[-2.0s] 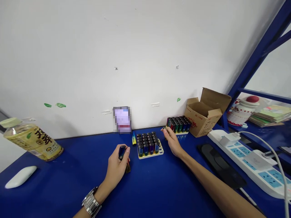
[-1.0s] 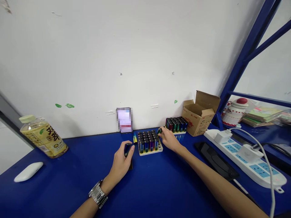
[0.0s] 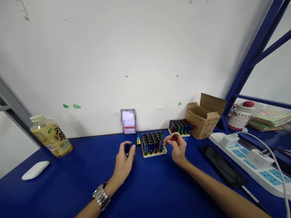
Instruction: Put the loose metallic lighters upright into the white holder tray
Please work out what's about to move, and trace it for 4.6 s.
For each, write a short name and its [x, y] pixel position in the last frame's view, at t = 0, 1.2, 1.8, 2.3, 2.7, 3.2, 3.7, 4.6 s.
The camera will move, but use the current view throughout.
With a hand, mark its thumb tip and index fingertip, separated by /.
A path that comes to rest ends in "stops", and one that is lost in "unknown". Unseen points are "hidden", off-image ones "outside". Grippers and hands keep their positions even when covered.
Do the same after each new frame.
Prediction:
red metallic lighter: [174, 138] hidden [166, 136] [163, 136] stops
dark blue metallic lighter: [127, 150] [130, 150] [130, 150] [131, 151] [134, 152] [149, 158] [176, 132] [172, 139]
blue and gold metallic lighter: hidden hidden hidden hidden hidden [138, 159] [133, 152] [132, 158]
left hand: [135, 146]/[132, 144] [137, 147]/[135, 150] [138, 146]/[135, 150] [139, 148]/[136, 150] [139, 151]/[136, 145] [143, 159]/[141, 145] [132, 145]/[136, 156] [131, 147]/[132, 163]

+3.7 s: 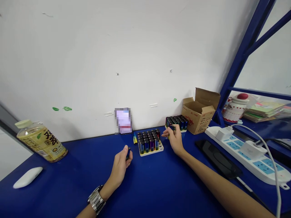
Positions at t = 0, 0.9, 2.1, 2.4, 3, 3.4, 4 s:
dark blue metallic lighter: [172, 129] [168, 136] stops
blue and gold metallic lighter: [129, 152] [127, 158] [129, 158] [129, 158] [129, 158] [128, 158] [127, 157]
left hand: [127, 145]/[132, 156] [126, 147]/[127, 163] [128, 147]/[129, 163] [128, 147]/[129, 163] [128, 148]/[129, 164] [127, 150]/[128, 165] [127, 151]/[127, 163]
right hand: [168, 127]/[170, 128] [167, 128]/[168, 140] [168, 128]/[166, 139] [168, 130]/[165, 135] [168, 130]/[167, 132] [168, 131]/[167, 134] [167, 131]/[166, 136]

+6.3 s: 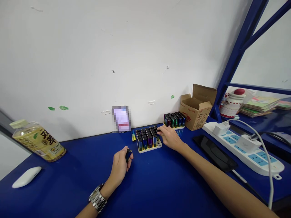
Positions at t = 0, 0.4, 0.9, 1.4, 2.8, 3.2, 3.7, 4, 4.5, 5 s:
blue and gold metallic lighter: [128, 155] [148, 145] [171, 134] [160, 135] stops
blue and yellow metallic lighter: [133, 136] [133, 136] [133, 136] [133, 136] [168, 131] [167, 129] [168, 130] [167, 130] [165, 130] [162, 141]
left hand: [126, 145]/[132, 157] [133, 150]/[134, 147] [137, 152]/[136, 138] [137, 154]/[136, 139] [138, 153]/[140, 149] [139, 153]/[141, 152] stops
right hand: [159, 131]/[157, 131] [147, 147]/[150, 150] [171, 122]/[171, 130] [158, 133]/[158, 135] [167, 124]/[170, 128] [163, 128]/[168, 134] [164, 129]/[169, 135] [164, 129]/[170, 134] [165, 124]/[161, 129] [160, 131]/[165, 137]

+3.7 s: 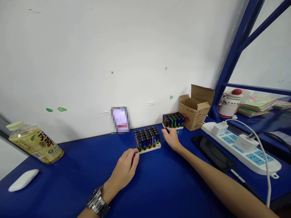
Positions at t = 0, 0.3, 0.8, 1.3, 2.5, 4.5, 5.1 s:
white holder tray: [149, 148] [149, 148] [149, 148] [149, 148] [149, 148] [153, 140] [154, 140]
blue and yellow metallic lighter: [167, 130] [167, 130] [164, 131] [162, 142] [159, 139] hidden hidden
bunch of colourful metallic lighters: [147, 139] [147, 139] [147, 139] [147, 139] [147, 139] [153, 132] [156, 133]
left hand: [138, 154]/[140, 153] [138, 154]/[140, 153] [138, 154]/[140, 153] [139, 154]/[140, 152] [139, 154]/[141, 152] [145, 120]/[144, 117] [168, 132]/[165, 123]
right hand: [163, 129]/[168, 135] [164, 130]/[169, 135] [164, 125]/[160, 130] [160, 131]/[165, 138] [161, 143]/[161, 137] [163, 123]/[157, 121] [166, 122]/[159, 123]

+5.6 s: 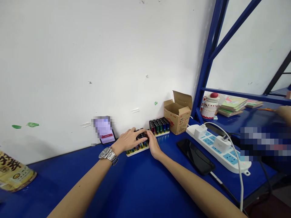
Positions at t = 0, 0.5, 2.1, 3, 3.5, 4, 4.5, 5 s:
white holder tray: [138, 150] [137, 146] [138, 155] [138, 156] [137, 157] [138, 157] [139, 156] [141, 155]
bunch of colourful metallic lighters: [139, 143] [134, 139] [127, 156] [129, 157] [129, 158] [130, 159] stops
left hand: [147, 138]/[145, 130] [137, 126]/[137, 126] unknown

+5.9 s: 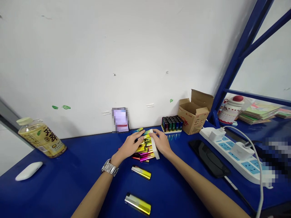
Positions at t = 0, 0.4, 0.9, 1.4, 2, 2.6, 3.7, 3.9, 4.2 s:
white holder tray: [155, 147] [157, 147] [160, 145] [164, 143] [165, 141] [164, 139] [156, 131] [152, 132] [141, 139]
left hand: [144, 136]/[146, 130] [142, 136]/[144, 131] [141, 138]/[143, 133] [139, 139]/[142, 139] [145, 141]/[146, 144] [144, 141]/[146, 145] [141, 137]/[143, 141] [139, 135]/[141, 136] [137, 146]/[133, 133]
right hand: [151, 133]/[150, 131] [153, 132]/[151, 132] [156, 131]/[153, 131] [159, 130]/[158, 129] [160, 129]/[159, 127] [157, 129]/[159, 126] [162, 123]/[166, 121] [157, 130]/[164, 126] [146, 141]/[152, 131]

